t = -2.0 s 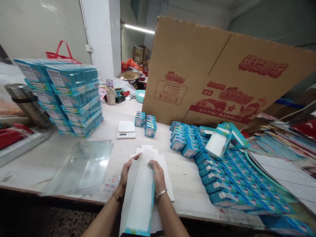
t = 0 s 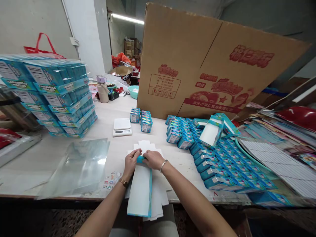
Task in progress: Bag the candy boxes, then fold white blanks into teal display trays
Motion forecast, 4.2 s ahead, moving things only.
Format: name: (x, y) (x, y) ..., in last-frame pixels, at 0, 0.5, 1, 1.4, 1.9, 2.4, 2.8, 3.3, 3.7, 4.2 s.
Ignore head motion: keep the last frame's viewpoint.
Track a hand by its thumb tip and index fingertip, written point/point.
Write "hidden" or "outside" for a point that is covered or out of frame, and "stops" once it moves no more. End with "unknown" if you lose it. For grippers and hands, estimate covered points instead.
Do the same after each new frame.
white and teal cardboard tray blank: (140, 186) (137, 186) (140, 181) (138, 183) (143, 175) (230, 131) stops
white and teal cardboard tray blank: (154, 183) (154, 183) (154, 183) (154, 183) (154, 183) (154, 183) (152, 174) (150, 169) (147, 193) (150, 190)
left hand: (140, 151)/(141, 149) (141, 151)/(142, 149) (134, 172)/(140, 170) (126, 174)/(130, 171) (131, 164)/(131, 150) (141, 166)/(131, 152) (144, 171)/(136, 157) unknown
right hand: (144, 161)/(143, 159) (145, 161)/(141, 156) (152, 161)/(152, 161) (146, 168)/(146, 167) (156, 164)/(153, 161) (179, 152)/(183, 145) (167, 151)/(172, 148) (165, 148)/(167, 145) (165, 153)/(163, 142) (160, 152)/(157, 150)

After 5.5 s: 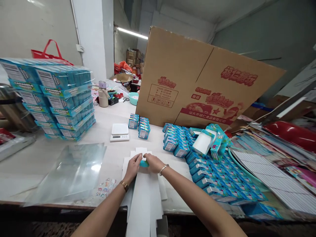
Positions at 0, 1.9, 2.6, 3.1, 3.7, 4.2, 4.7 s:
white and teal cardboard tray blank: (143, 197) (129, 191) (136, 189) (134, 187) (141, 181) (142, 192) (141, 196)
left hand: (142, 155)/(143, 154) (134, 177)/(138, 171) (128, 175)/(131, 176) (126, 177)/(131, 176) (138, 171)/(129, 152) (142, 167)/(136, 156) (140, 170)/(140, 157)
right hand: (148, 168)/(145, 158) (154, 173)/(157, 174) (147, 172)/(146, 173) (145, 177)/(144, 174) (147, 164)/(151, 150) (148, 160)/(149, 160) (145, 167)/(144, 164)

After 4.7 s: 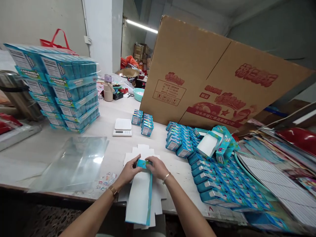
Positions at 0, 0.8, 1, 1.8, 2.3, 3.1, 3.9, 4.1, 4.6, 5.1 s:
white and teal cardboard tray blank: (140, 194) (132, 181) (134, 179) (139, 159) (205, 127) stops
white and teal cardboard tray blank: (155, 192) (155, 192) (155, 192) (155, 192) (155, 192) (146, 188) (141, 199) (140, 199) (148, 198) (143, 197)
left hand: (141, 168)/(141, 154) (129, 172)/(137, 166) (131, 171)/(140, 164) (131, 160)/(129, 145) (138, 176)/(128, 160) (126, 158)/(128, 147) (124, 161)/(128, 155) (125, 158)/(130, 154) (143, 158)/(138, 149) (141, 152)/(143, 150)
right hand: (146, 165)/(145, 161) (157, 172)/(158, 176) (153, 165)/(152, 165) (160, 158)/(160, 156) (164, 165)/(173, 160) (166, 177)/(164, 165) (167, 173)/(165, 166) (163, 173)/(164, 168) (155, 156)/(155, 154) (150, 154)/(149, 155)

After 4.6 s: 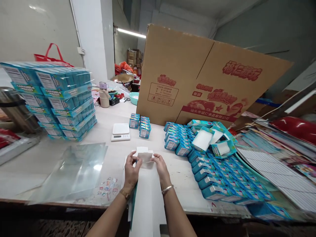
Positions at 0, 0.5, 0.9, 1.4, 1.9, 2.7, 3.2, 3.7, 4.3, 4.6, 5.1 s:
white and teal cardboard tray blank: (147, 197) (143, 198) (145, 202) (138, 202) (135, 189) (138, 189) (139, 188) (143, 186) (141, 187) (141, 189) (132, 183)
left hand: (141, 160)/(136, 152) (139, 155)/(141, 152) (141, 156)/(142, 154) (141, 155)/(142, 155) (136, 175)/(139, 172) (128, 176)/(134, 177) (130, 160)/(132, 152) (136, 172)/(136, 154) (138, 165)/(137, 155) (141, 165)/(139, 155) (132, 171)/(140, 163)
right hand: (153, 157)/(154, 155) (148, 156)/(148, 157) (144, 164)/(143, 162) (143, 165)/(140, 162) (162, 165)/(160, 165) (152, 174)/(151, 175) (142, 170)/(137, 159) (148, 161)/(148, 152) (151, 154)/(147, 158) (145, 165)/(144, 161) (152, 173)/(153, 171)

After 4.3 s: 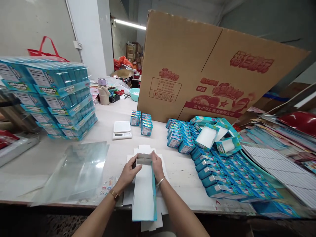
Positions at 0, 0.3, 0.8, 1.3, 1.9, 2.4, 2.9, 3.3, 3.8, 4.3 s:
white and teal cardboard tray blank: (145, 188) (144, 189) (135, 182) (134, 183) (142, 166) (198, 121) stops
white and teal cardboard tray blank: (157, 199) (157, 199) (157, 199) (157, 199) (157, 199) (157, 199) (150, 188) (153, 209) (147, 203) (148, 202)
left hand: (140, 164)/(139, 154) (144, 164)/(142, 154) (134, 170)/(142, 162) (134, 176)/(137, 168) (128, 160)/(127, 148) (137, 171)/(127, 161) (128, 168)/(118, 158) (132, 163)/(136, 148) (137, 157)/(140, 154) (141, 155)/(146, 156)
right hand: (153, 153)/(149, 157) (148, 164)/(146, 160) (155, 171)/(156, 169) (146, 172)/(148, 168) (160, 159)/(161, 159) (162, 168)/(170, 161) (164, 170)/(164, 162) (170, 171)/(163, 159) (156, 166)/(154, 161) (153, 158)/(149, 160)

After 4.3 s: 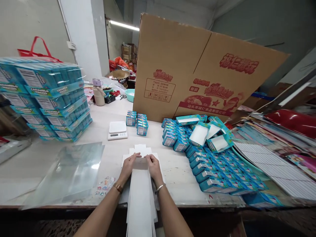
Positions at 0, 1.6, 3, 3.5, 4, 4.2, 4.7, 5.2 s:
white and teal cardboard tray blank: (141, 196) (135, 189) (141, 183) (146, 184) (141, 191) (140, 193) (138, 198) (133, 188)
left hand: (137, 153)/(141, 154) (128, 177)/(134, 174) (134, 160)/(136, 149) (139, 156)/(141, 155) (138, 155)/(141, 153) (140, 156)/(142, 154) (142, 158)/(144, 156) (131, 174)/(137, 168)
right hand: (148, 156)/(145, 159) (145, 170)/(146, 168) (147, 153)/(146, 155) (149, 154)/(144, 158) (144, 161)/(143, 162) (142, 164)/(142, 162) (147, 166)/(146, 164) (146, 169)/(147, 167)

